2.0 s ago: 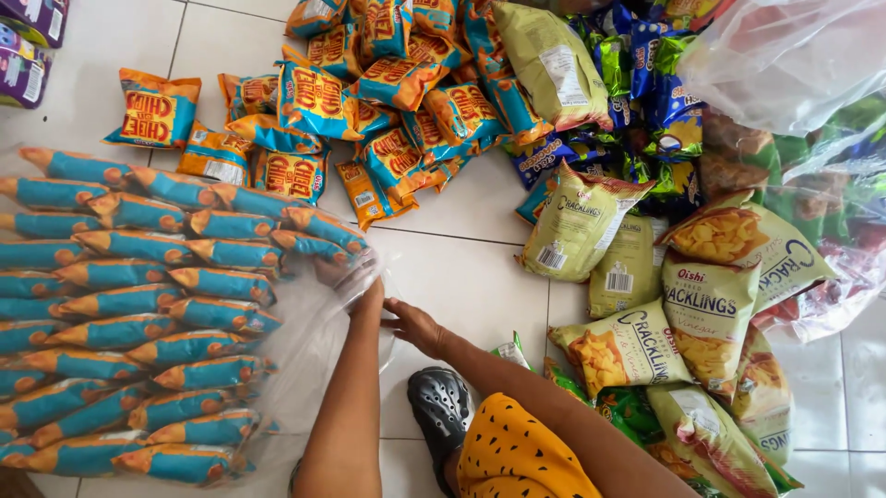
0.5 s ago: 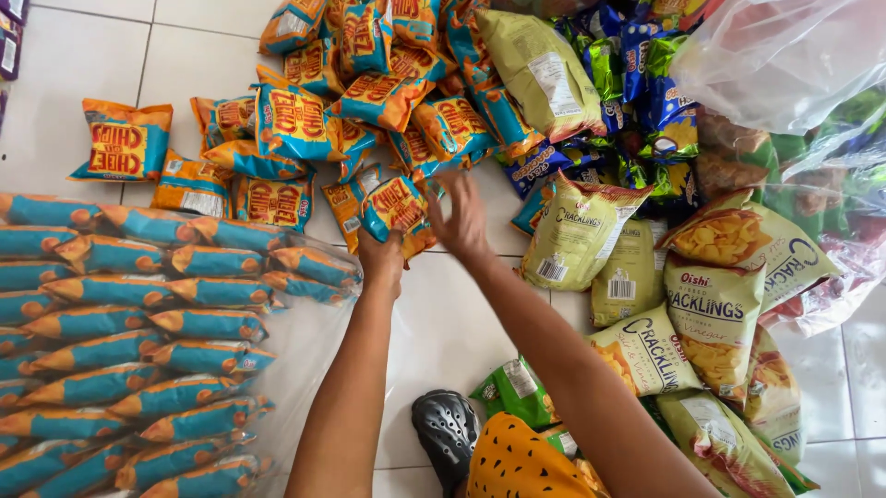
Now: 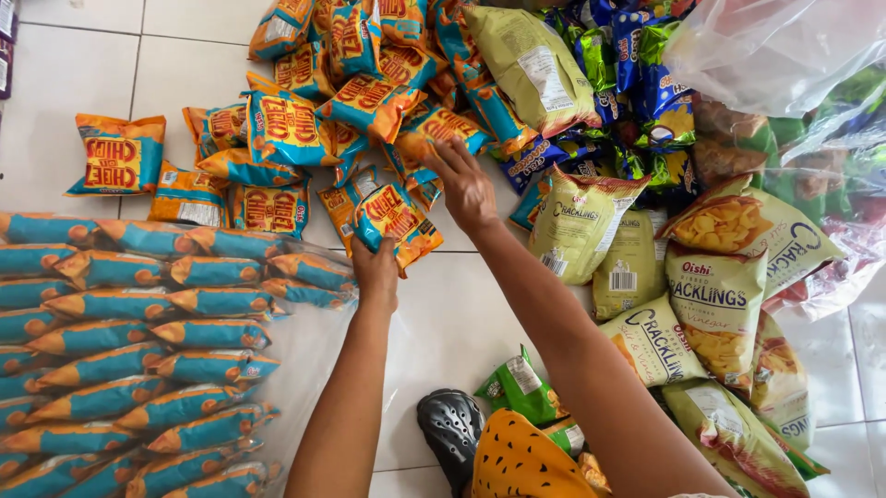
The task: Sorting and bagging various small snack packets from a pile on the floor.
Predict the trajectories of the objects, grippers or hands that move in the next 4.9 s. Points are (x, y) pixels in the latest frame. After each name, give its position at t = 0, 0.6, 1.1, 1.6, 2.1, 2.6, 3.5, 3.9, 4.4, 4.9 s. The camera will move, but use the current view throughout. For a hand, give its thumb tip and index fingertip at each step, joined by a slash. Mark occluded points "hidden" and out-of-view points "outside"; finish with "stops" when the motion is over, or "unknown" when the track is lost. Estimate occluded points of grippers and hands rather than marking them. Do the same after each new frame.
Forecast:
clear plastic bag of snack packets: (152, 362) (152, 362) (152, 362) (152, 362) (152, 362) (145, 377) (145, 354) (144, 361) (138, 374) (138, 374)
bunch of orange and teal Cheez chip packets: (389, 221) (421, 247) (414, 337) (439, 433) (426, 353) (342, 362) (302, 302) (297, 315) (296, 324) (296, 324)
bunch of orange and teal Cheez chip packets: (341, 210) (341, 210) (341, 210) (341, 210) (341, 210) (341, 210) (341, 210) (341, 210) (341, 210) (372, 224)
left hand: (390, 233)/(378, 227) (379, 254)/(402, 249) (414, 347)/(389, 305) (449, 458)/(416, 387) (394, 395)/(348, 364) (417, 436)/(351, 390) (414, 443)/(360, 388) (403, 428)/(363, 383) (418, 445)/(418, 416) (413, 399)/(422, 388)
right hand: (451, 176)/(430, 158) (463, 281)/(438, 287) (458, 395)/(441, 396) (462, 468)/(416, 382) (433, 377)/(442, 325) (357, 375)/(376, 339) (320, 321)/(339, 286) (341, 344)/(357, 299) (387, 258)/(379, 236) (407, 253)/(376, 234)

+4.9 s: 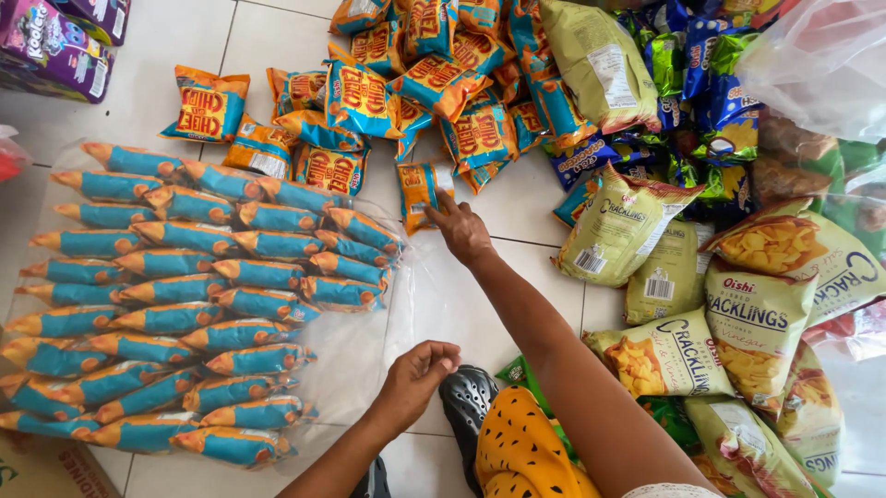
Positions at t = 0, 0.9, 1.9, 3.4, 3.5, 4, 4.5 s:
bunch of orange and teal Cheez chip packets: (425, 194) (465, 232) (434, 239) (484, 335) (486, 344) (479, 394) (466, 374)
left hand: (448, 362)/(457, 353) (454, 240)/(416, 218) (430, 240)/(409, 228) (476, 346)/(459, 289) (482, 361)/(471, 301) (473, 431)/(459, 322) (445, 408)/(436, 331)
right hand: (453, 228)/(426, 206) (499, 245)/(486, 229) (466, 190)/(479, 149) (496, 373)/(493, 231) (493, 391)/(473, 253) (484, 429)/(461, 341) (472, 387)/(463, 325)

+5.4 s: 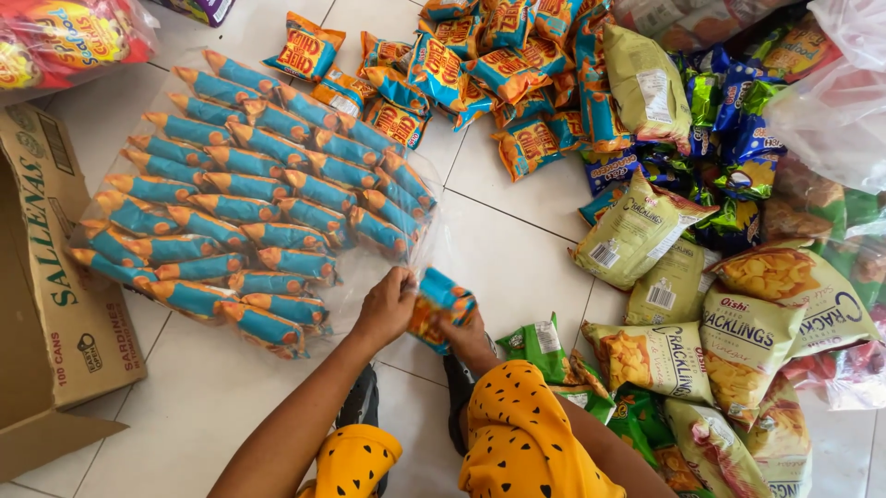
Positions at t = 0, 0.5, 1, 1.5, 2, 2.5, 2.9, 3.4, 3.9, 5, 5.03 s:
clear plastic bag of snack packets: (260, 205) (261, 203) (268, 192) (271, 205) (279, 219) (280, 233) (268, 225) stops
bunch of orange and teal Cheez chip packets: (440, 307) (366, 276) (368, 270) (370, 273) (372, 283) (373, 288) (382, 295) stops
bunch of orange and teal Cheez chip packets: (508, 73) (508, 73) (508, 73) (508, 73) (508, 73) (508, 73) (508, 73) (499, 110) (452, 138) (497, 198) (498, 207)
left hand: (413, 285)/(408, 281) (410, 300)/(416, 280) (416, 298)/(418, 277) (390, 293)/(375, 272) (404, 313)/(397, 294) (410, 301)/(405, 289) (487, 235)/(484, 224) (485, 138)/(468, 146) (450, 144)/(426, 135) (464, 191)/(457, 170) (463, 196)/(456, 179)
right hand: (441, 314)/(444, 291) (397, 281)/(398, 251) (403, 282)/(402, 266) (391, 301)/(406, 284) (395, 306)/(393, 292) (510, 223)/(512, 218) (523, 122)/(541, 113) (505, 135)/(541, 126) (526, 176)/(518, 137) (524, 212)/(523, 177) (523, 226)/(517, 188)

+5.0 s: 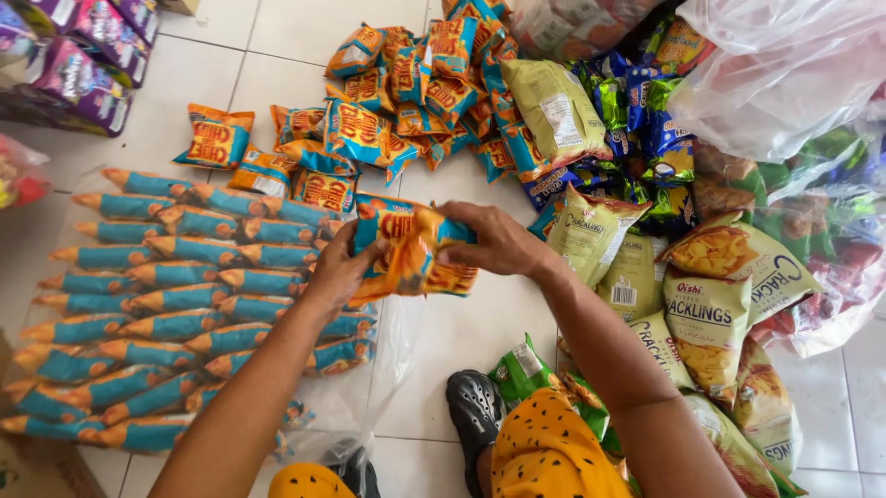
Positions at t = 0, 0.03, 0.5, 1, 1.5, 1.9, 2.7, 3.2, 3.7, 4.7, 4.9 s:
clear plastic bag of snack packets: (201, 311) (201, 311) (201, 311) (201, 311) (201, 311) (201, 311) (208, 302) (201, 307) (200, 302) (199, 299) (200, 291)
bunch of orange and teal Cheez chip packets: (411, 249) (413, 259) (388, 403) (405, 471) (438, 413) (457, 386) (440, 329) (418, 342) (417, 351) (355, 368) (355, 364)
left hand: (382, 241)/(374, 219) (382, 248)/(375, 229) (368, 353)/(367, 327) (415, 492)/(362, 361) (434, 439)/(413, 329) (445, 432)/(435, 349) (395, 377)/(393, 359) (386, 382)/(396, 353) (373, 390)/(343, 368) (331, 418)/(322, 396) (312, 420)/(296, 404)
right hand: (440, 259)/(433, 220) (442, 274)/(429, 235) (383, 434)/(343, 438) (409, 492)/(335, 405) (472, 445)/(426, 323) (474, 395)/(465, 333) (464, 331)/(449, 320) (425, 345)/(434, 328) (440, 351)/(423, 338) (357, 350)/(351, 343) (357, 335)/(351, 340)

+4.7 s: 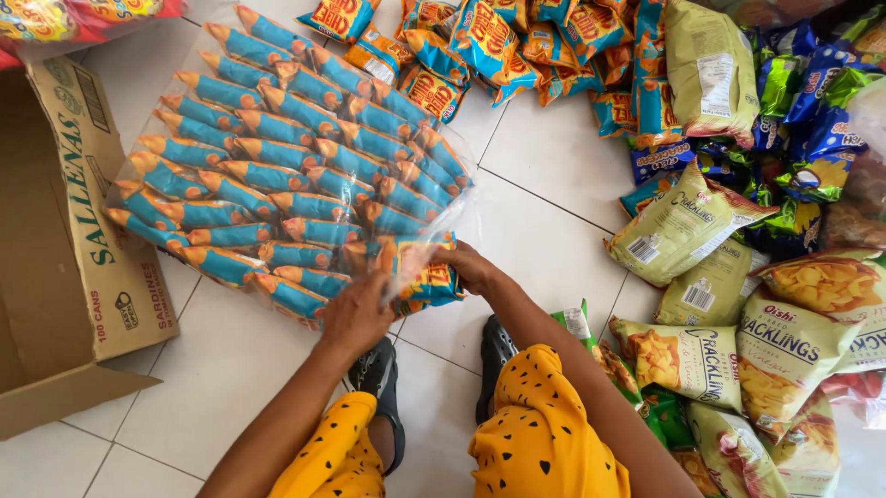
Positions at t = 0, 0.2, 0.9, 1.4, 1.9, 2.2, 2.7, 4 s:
bunch of orange and teal Cheez chip packets: (419, 271) (419, 269) (383, 273) (376, 285) (369, 282) (378, 287) stops
left hand: (391, 306)/(388, 283) (371, 304)/(361, 284) (391, 321)/(394, 289) (402, 336)/(413, 304) (393, 328)/(387, 303) (375, 335)/(372, 320) (374, 324)/(368, 318) (373, 326)/(371, 315)
right hand: (426, 254)/(418, 249) (427, 243)/(418, 247) (395, 296)/(408, 260) (387, 309)/(394, 272) (396, 312)/(395, 279) (404, 313)/(422, 298) (415, 326)/(423, 326) (429, 326)/(413, 328)

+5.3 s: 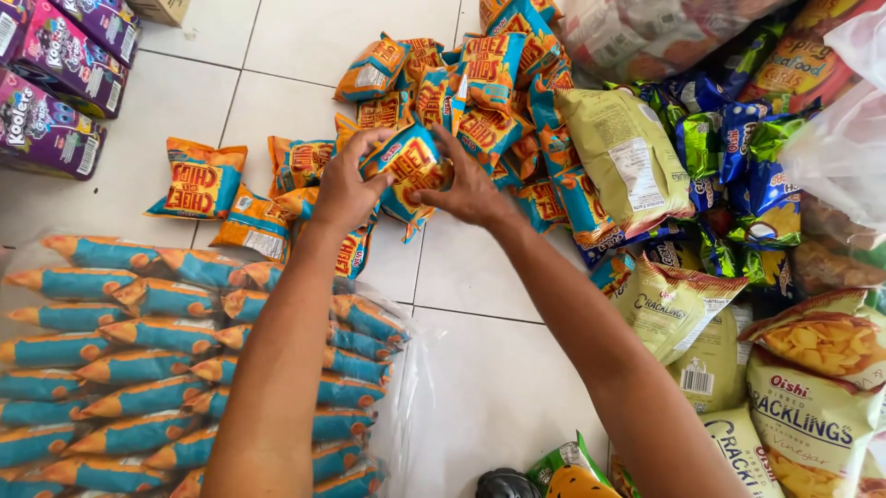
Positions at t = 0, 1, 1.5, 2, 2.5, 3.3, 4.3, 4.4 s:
bunch of orange and teal Cheez chip packets: (408, 165) (389, 177) (453, 230) (439, 346) outside (471, 486) outside outside
left hand: (389, 175)/(384, 130) (375, 158)/(361, 144) (428, 202)/(407, 185) (455, 380)/(377, 274) outside outside/(382, 488) outside outside
right hand: (413, 198)/(434, 130) (469, 194)/(486, 174) (484, 249)/(477, 213) (457, 401)/(436, 313) outside/(413, 469) outside/(492, 459) outside/(415, 468) outside/(414, 470)

